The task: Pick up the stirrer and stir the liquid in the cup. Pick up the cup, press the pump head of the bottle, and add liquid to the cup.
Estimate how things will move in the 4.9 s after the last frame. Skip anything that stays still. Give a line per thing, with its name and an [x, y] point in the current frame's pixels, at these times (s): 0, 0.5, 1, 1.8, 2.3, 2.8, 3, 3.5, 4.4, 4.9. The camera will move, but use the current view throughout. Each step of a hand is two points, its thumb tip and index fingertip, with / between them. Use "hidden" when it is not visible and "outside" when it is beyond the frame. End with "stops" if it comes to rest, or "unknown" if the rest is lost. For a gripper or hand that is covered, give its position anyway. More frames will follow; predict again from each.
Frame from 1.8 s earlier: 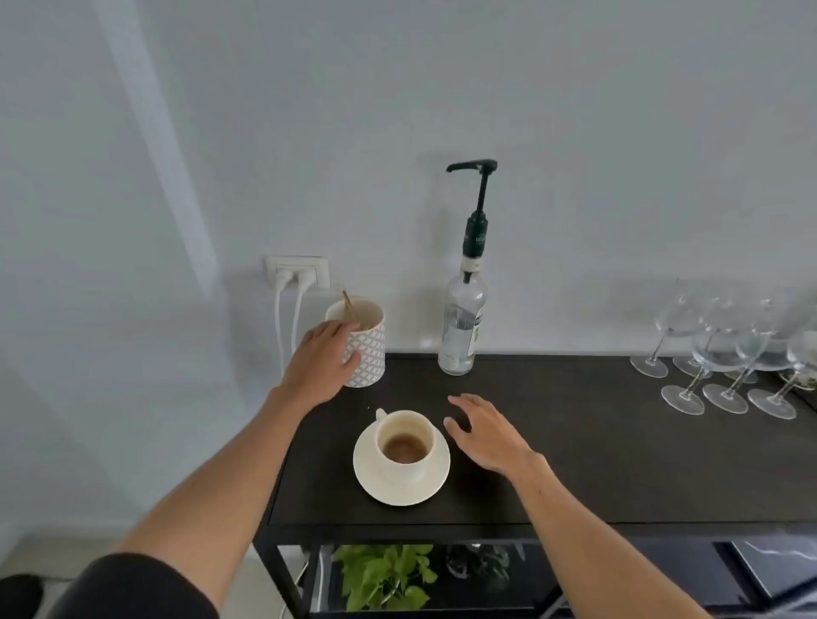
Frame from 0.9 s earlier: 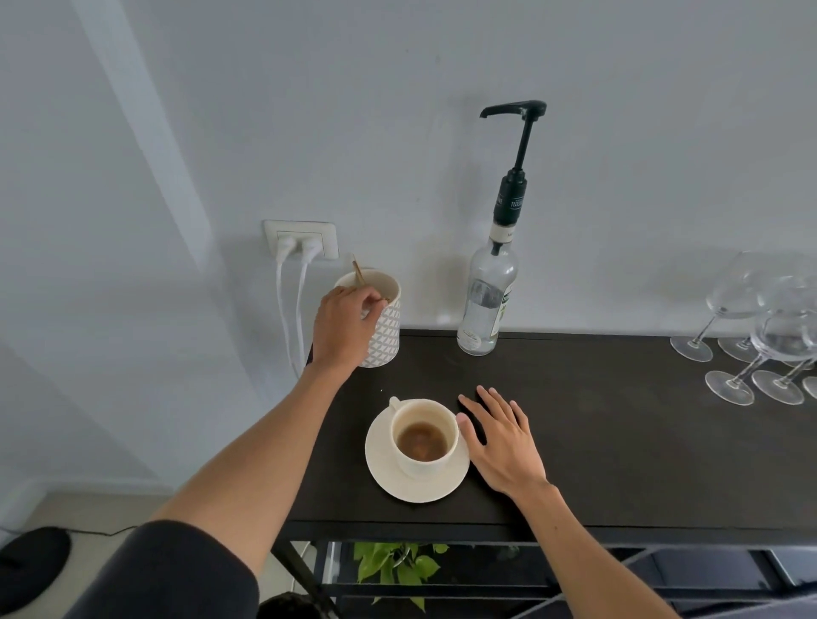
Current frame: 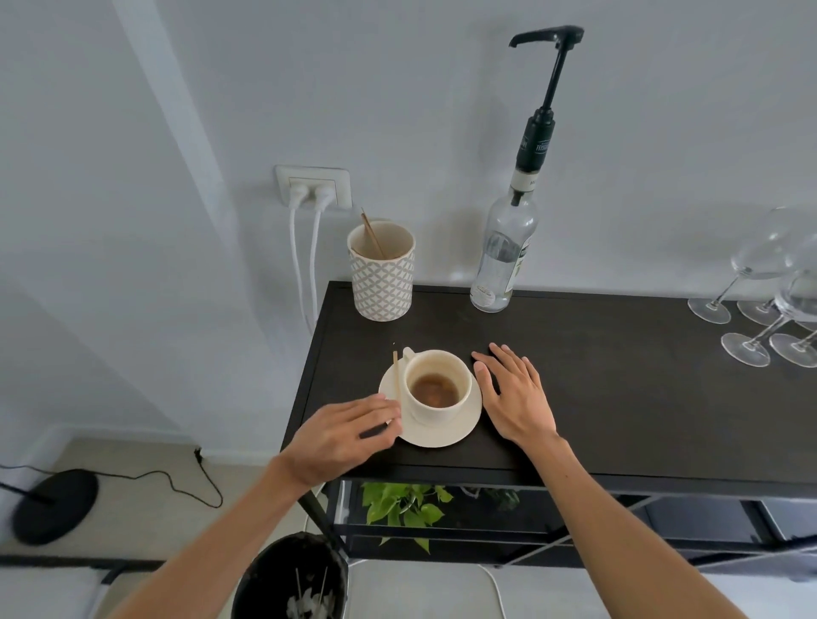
cream coffee cup: [435, 385] [435, 385] [442, 382] [478, 204] [507, 90] [504, 82] [508, 82] [507, 88] [508, 101] [514, 98]
wooden stirrer: [397, 389] [441, 324] stops
left hand: [390, 427]/[398, 422] [398, 419]/[392, 377] [477, 413]/[432, 349] [519, 218]/[474, 168] [562, 95]/[491, 44] [553, 86]/[483, 35] [558, 88]/[488, 37] [557, 95]/[488, 45] [557, 107]/[490, 60] [568, 100]/[498, 58]
right hand: [482, 366]/[476, 353] [484, 365]/[476, 353] [484, 366]/[477, 353] [603, 122]/[585, 96] [576, 49]/[564, 7] [580, 59]/[559, 16] [583, 71]/[561, 21] [581, 83]/[563, 29] [569, 109]/[562, 47] [579, 92]/[568, 21]

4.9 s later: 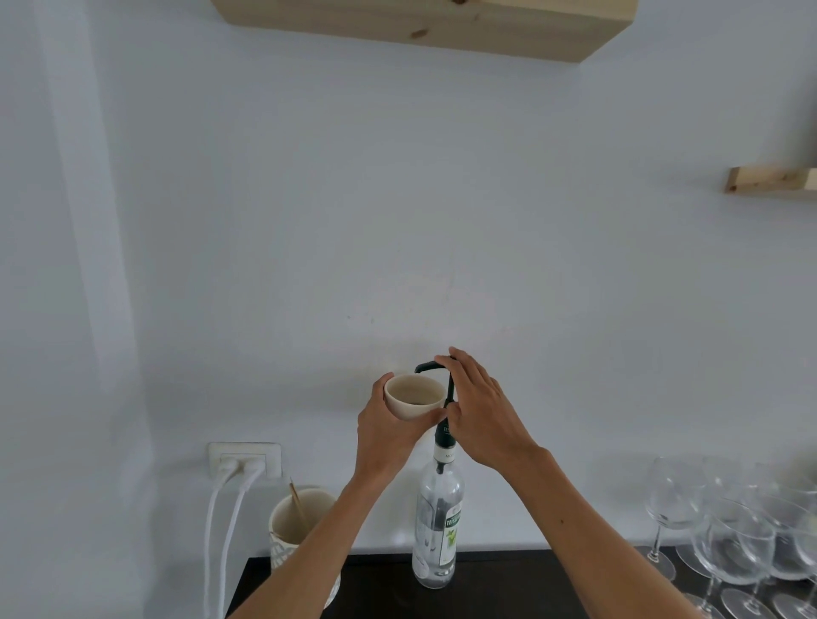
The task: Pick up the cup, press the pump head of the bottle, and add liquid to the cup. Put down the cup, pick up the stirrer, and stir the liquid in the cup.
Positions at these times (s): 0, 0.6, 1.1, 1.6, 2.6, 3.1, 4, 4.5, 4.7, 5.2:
cream coffee cup: [414, 397] [415, 397] [410, 416] [391, 523] outside stops
left hand: [450, 408]/[398, 370] [450, 411]/[398, 372] [443, 431]/[393, 385] [421, 553]/[384, 486] outside outside [299, 563]/[294, 564] outside outside/[351, 616] outside
right hand: [459, 398]/[442, 353] [449, 406]/[441, 359] [460, 413]/[455, 349] [435, 528]/[410, 523] outside outside outside stops

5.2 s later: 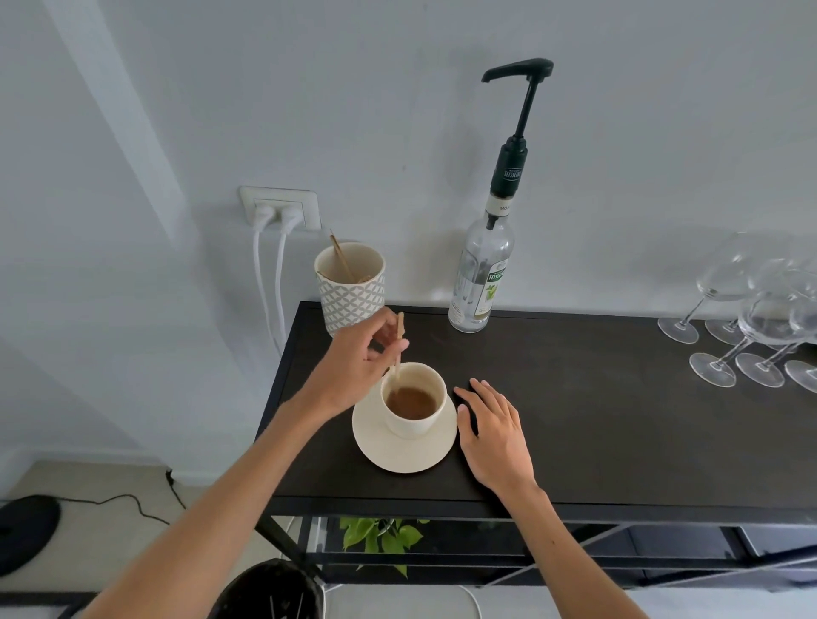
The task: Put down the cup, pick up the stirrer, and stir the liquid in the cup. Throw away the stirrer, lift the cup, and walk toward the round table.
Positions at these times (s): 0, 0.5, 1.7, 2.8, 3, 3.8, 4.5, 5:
wooden stirrer: [398, 354] [400, 360] [421, 354] [412, 369] [399, 360] [136, 544] hidden hidden
left hand: [406, 342]/[401, 337] [403, 342]/[393, 340] [416, 338]/[404, 339] [411, 343]/[405, 340] [386, 325]/[379, 324] [144, 453]/[129, 466] [211, 605]/[207, 586] [261, 445]/[267, 439]

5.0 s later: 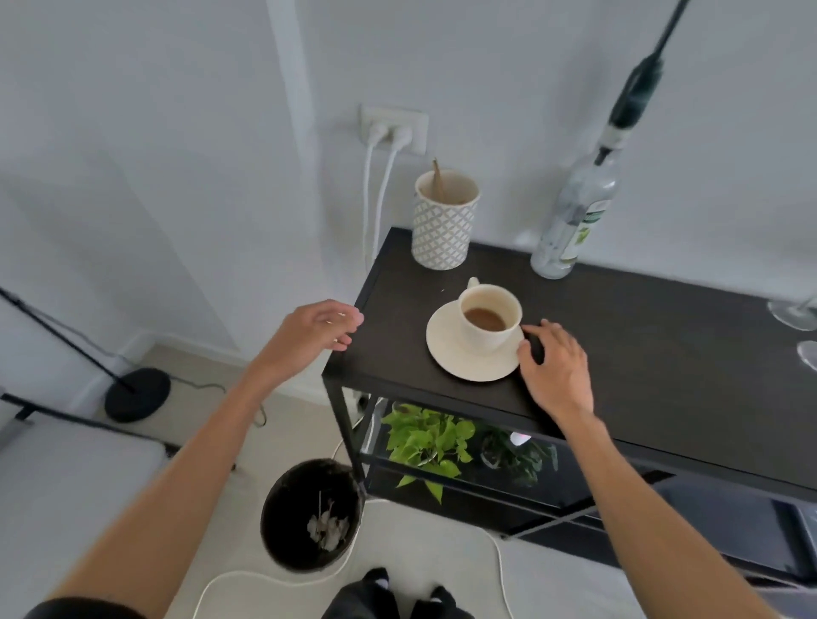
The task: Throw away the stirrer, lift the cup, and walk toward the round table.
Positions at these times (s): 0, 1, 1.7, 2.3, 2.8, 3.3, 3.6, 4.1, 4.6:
cream coffee cup: [486, 316] [481, 313] [271, 298] outside outside hidden hidden hidden hidden
cream saucer: [475, 341] [470, 337] [269, 329] outside outside hidden hidden hidden hidden
left hand: [357, 320]/[361, 320] [429, 336]/[423, 323] [226, 345]/[222, 331] outside outside unknown
right hand: [523, 344]/[526, 329] [510, 340]/[503, 328] [318, 316]/[298, 296] outside outside unknown

